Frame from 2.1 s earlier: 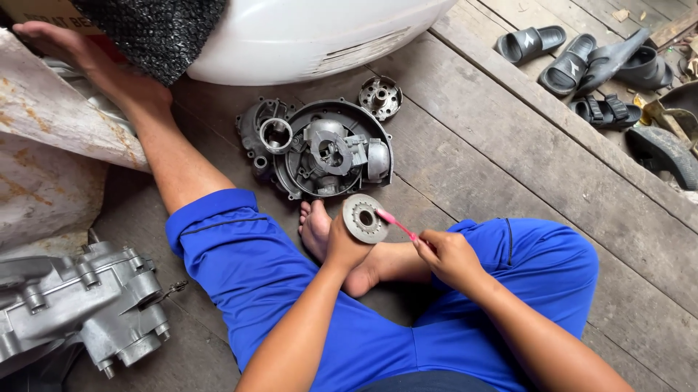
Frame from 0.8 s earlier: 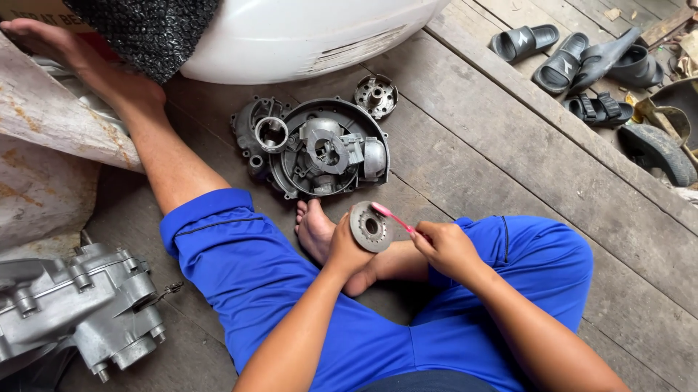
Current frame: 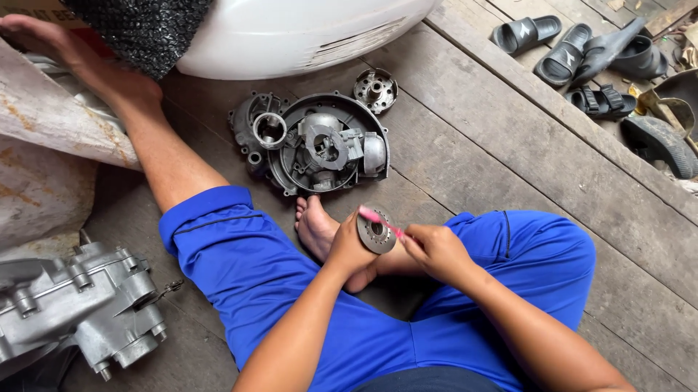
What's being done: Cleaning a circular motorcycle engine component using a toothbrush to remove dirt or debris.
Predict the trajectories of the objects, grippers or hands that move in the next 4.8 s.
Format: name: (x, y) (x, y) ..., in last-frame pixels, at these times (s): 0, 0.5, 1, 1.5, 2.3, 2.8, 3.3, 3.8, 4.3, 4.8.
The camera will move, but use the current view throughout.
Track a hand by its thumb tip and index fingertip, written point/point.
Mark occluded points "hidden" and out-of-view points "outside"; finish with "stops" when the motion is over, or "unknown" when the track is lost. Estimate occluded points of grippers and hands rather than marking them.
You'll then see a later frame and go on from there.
round toothed metal disc: (376, 230) (378, 231) (372, 226) (370, 224) (376, 230) (375, 228) (366, 222) (363, 213) (369, 217) (374, 219)
pink toothbrush: (393, 229) (394, 226) (399, 223) (406, 226) (395, 229) (404, 222) (407, 227) (401, 241) (396, 242) (391, 237)

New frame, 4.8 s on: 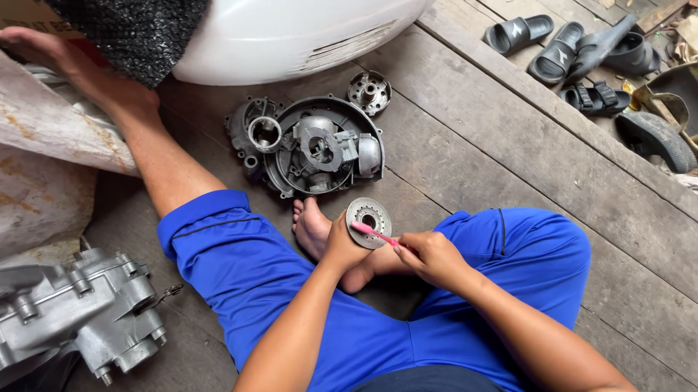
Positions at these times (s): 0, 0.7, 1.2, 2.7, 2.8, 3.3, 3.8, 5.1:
pink toothbrush: (386, 238) (400, 231) (402, 237) (385, 241) (387, 228) (391, 225) (399, 228) (386, 242)
right hand: (401, 249)/(404, 253) (411, 244)/(413, 247) (415, 249)/(417, 253) (400, 251)/(402, 255) (399, 241)/(401, 245) (403, 239)/(406, 243) (412, 241)/(417, 246) (401, 249)/(404, 252)

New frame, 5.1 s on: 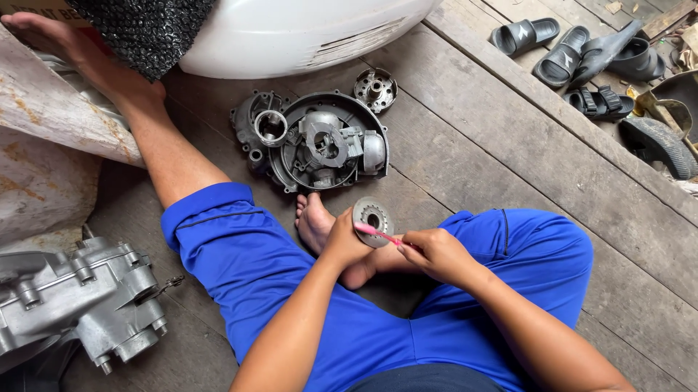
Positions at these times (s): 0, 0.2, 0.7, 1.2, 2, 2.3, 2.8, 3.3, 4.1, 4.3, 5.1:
round toothed metal disc: (373, 222) (360, 214) (358, 212) (362, 215) (354, 214) (370, 223) (356, 215) (369, 218) (361, 213) (371, 222) (368, 222)
pink toothbrush: (390, 238) (401, 223) (403, 233) (397, 240) (400, 238) (399, 221) (401, 232) (395, 239) (397, 243) (394, 219) (384, 235)
left hand: (385, 239)/(371, 217) (384, 227)/(365, 206) (380, 228)/(359, 207) (381, 232)/(361, 212) (379, 227)/(358, 210) (387, 237)/(369, 215) (380, 233)/(356, 211) (388, 236)/(369, 213) (381, 230)/(361, 211) (386, 238)/(369, 214) (382, 239)/(366, 218)

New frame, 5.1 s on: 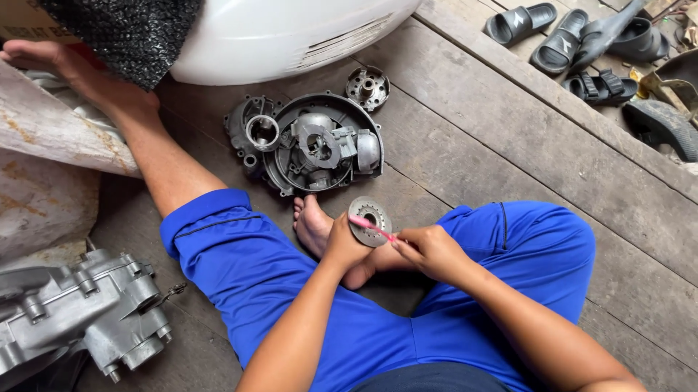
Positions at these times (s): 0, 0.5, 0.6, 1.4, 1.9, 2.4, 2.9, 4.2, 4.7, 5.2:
pink toothbrush: (385, 234) (387, 224) (399, 218) (389, 222) (399, 223) (405, 229) (405, 238) (409, 228) (404, 237) (401, 244)
left hand: (384, 238)/(367, 217) (388, 242)/(372, 217) (385, 240)/(366, 216) (388, 242)/(371, 223) (391, 247)/(376, 221) (384, 241)/(365, 219) (379, 234)/(359, 215) (382, 241)/(366, 211) (380, 235)/(361, 209) (381, 237)/(358, 200)
right hand: (399, 243)/(401, 247) (401, 237)/(401, 238) (410, 232)/(411, 235) (402, 235)/(404, 239) (410, 238)/(414, 242) (416, 241)/(420, 248) (419, 249)/(422, 255) (420, 240)/(422, 244) (416, 248)/(418, 252) (416, 254)/(419, 259)

